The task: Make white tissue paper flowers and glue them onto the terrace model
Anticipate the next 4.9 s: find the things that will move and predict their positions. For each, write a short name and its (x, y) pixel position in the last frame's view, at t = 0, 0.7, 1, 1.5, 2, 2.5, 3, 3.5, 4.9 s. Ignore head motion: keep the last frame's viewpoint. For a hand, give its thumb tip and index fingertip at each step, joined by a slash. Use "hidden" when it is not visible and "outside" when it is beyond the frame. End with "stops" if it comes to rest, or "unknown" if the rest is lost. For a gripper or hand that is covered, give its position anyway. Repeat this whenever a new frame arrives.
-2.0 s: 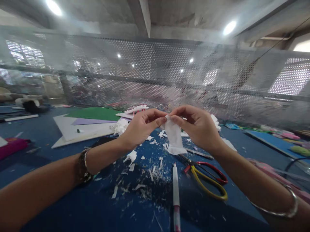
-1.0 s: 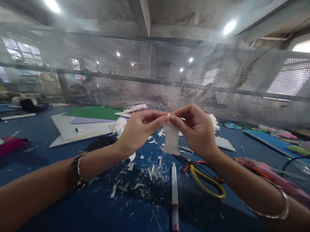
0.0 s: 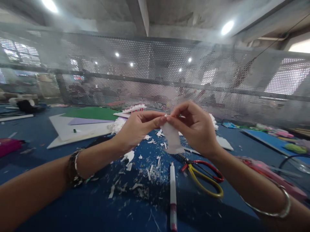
left hand: (169, 118)/(173, 116) (166, 116)/(167, 120) (166, 119)/(167, 124) (167, 125)/(169, 132) (170, 125)/(175, 124) (168, 122)/(175, 120) (165, 122)/(172, 122) (168, 126)/(166, 124) (164, 126)/(165, 127)
right hand: (168, 118)/(174, 118) (167, 121)/(162, 121) (167, 121)/(166, 124) (167, 123)/(171, 127) (168, 119)/(172, 125) (169, 119)/(172, 122) (169, 122)/(173, 122) (167, 126)/(172, 126) (163, 128)/(161, 129)

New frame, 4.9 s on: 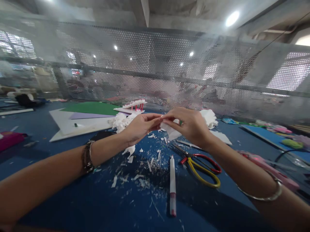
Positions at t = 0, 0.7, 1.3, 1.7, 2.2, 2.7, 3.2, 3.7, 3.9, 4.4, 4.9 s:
white tissue paper piece: (170, 129) (172, 177) (173, 180) (172, 178) (170, 178) (171, 178) (173, 181) (169, 176) stops
left hand: (164, 120)/(166, 121) (166, 168)/(170, 169) (165, 170)/(169, 171) (165, 167)/(171, 168) (164, 168)/(168, 169) (165, 167)/(168, 168) (167, 173)/(174, 172) (167, 169)/(167, 171) (166, 169)/(166, 171) (168, 171)/(167, 173) (169, 174)/(170, 175)
right hand: (164, 122)/(162, 123) (166, 166)/(170, 170) (166, 167)/(170, 172) (169, 167)/(171, 173) (168, 168)/(170, 173) (171, 171)/(170, 175) (170, 170)/(172, 176) (166, 179)/(169, 168) (167, 175)/(166, 174) (173, 176)/(166, 174) (169, 172)/(172, 176)

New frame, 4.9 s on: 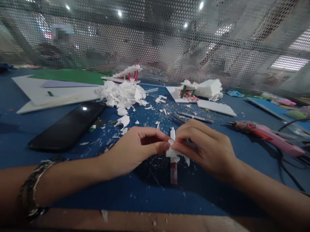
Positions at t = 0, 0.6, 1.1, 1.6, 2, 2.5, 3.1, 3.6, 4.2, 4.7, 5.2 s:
left hand: (171, 146)/(173, 147) (174, 145)/(176, 141) (170, 140)/(178, 138) (170, 141)/(174, 137) (169, 145)/(175, 145) (171, 145)/(173, 147) (169, 141)/(171, 144) (172, 146)/(174, 148) (174, 153)/(179, 147) (173, 145)/(180, 141) (172, 145)/(173, 144)
right hand: (172, 144)/(175, 148) (174, 141)/(173, 145) (174, 139)/(175, 142) (173, 139)/(176, 143) (171, 144)/(177, 147) (171, 146)/(176, 143) (176, 149)/(168, 146) (174, 147)/(175, 149) (174, 148)/(181, 153) (177, 144)/(181, 148) (174, 142)/(180, 146)

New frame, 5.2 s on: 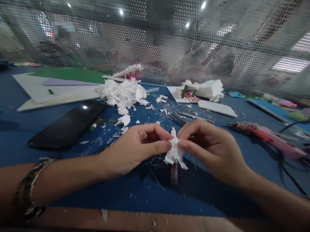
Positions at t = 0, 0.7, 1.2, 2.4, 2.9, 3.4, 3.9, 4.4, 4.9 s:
white tissue paper piece: (175, 151) (174, 150) (172, 144) (173, 146) (172, 143) (173, 145) (171, 145) (172, 145) (170, 147)
left hand: (173, 145)/(174, 144) (176, 147)/(178, 143) (172, 139)/(170, 140) (173, 142)/(179, 143) (172, 143)/(180, 138) (173, 144)/(177, 141) (173, 143)/(174, 139) (176, 148)/(186, 145) (174, 148)/(184, 140)
right hand: (175, 142)/(181, 146) (174, 144)/(180, 148) (174, 149)/(173, 144) (173, 146)/(178, 148) (176, 141)/(177, 145) (176, 140)/(179, 145) (176, 143)/(179, 148) stops

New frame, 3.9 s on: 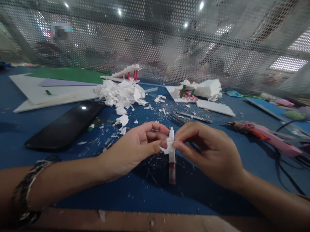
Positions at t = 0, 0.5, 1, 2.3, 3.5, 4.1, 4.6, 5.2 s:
white tissue paper piece: (169, 145) (169, 145) (168, 147) (169, 147) (173, 160) (162, 138) stops
pink hot glue gun: (266, 134) (266, 134) (266, 134) (266, 134) (277, 120) (211, 108) (202, 113) (201, 113)
left hand: (171, 143)/(172, 138) (173, 148)/(183, 144) (172, 148)/(181, 140) (171, 148)/(174, 149) (163, 157)/(172, 160) (154, 139)/(154, 139) (158, 140)/(156, 139) (154, 141)/(153, 138)
right hand: (173, 143)/(177, 148) (173, 145)/(177, 150) (172, 144)/(175, 149) (175, 148)/(181, 152) (282, 126)/(290, 133) (214, 123)/(216, 115) (209, 126)/(211, 122) (209, 126)/(209, 120)

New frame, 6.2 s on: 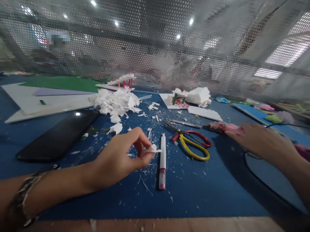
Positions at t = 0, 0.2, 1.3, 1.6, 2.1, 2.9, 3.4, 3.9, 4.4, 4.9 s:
white tissue paper piece: (153, 149) (154, 156) (155, 160) (156, 161) (157, 161) (158, 162) (162, 165) (160, 169) (159, 170) (158, 156)
pink hot glue gun: (232, 130) (231, 130) (225, 133) stops
left hand: (149, 149)/(148, 149) (147, 153)/(148, 153) (150, 160)/(150, 158) (152, 162)/(151, 160) (151, 163)/(150, 161) (153, 162)/(154, 161) (148, 161)/(165, 167) (149, 163)/(164, 175) (152, 162)/(161, 176) (155, 156)/(158, 155)
right hand: (219, 127)/(232, 134) (202, 135)/(206, 140) (168, 161)/(166, 166) (167, 161)/(166, 166) (168, 161)/(168, 167) (169, 163)/(169, 169) (171, 163)/(172, 177) (169, 168)/(177, 180) (174, 160)/(175, 166) (179, 143)/(172, 150)

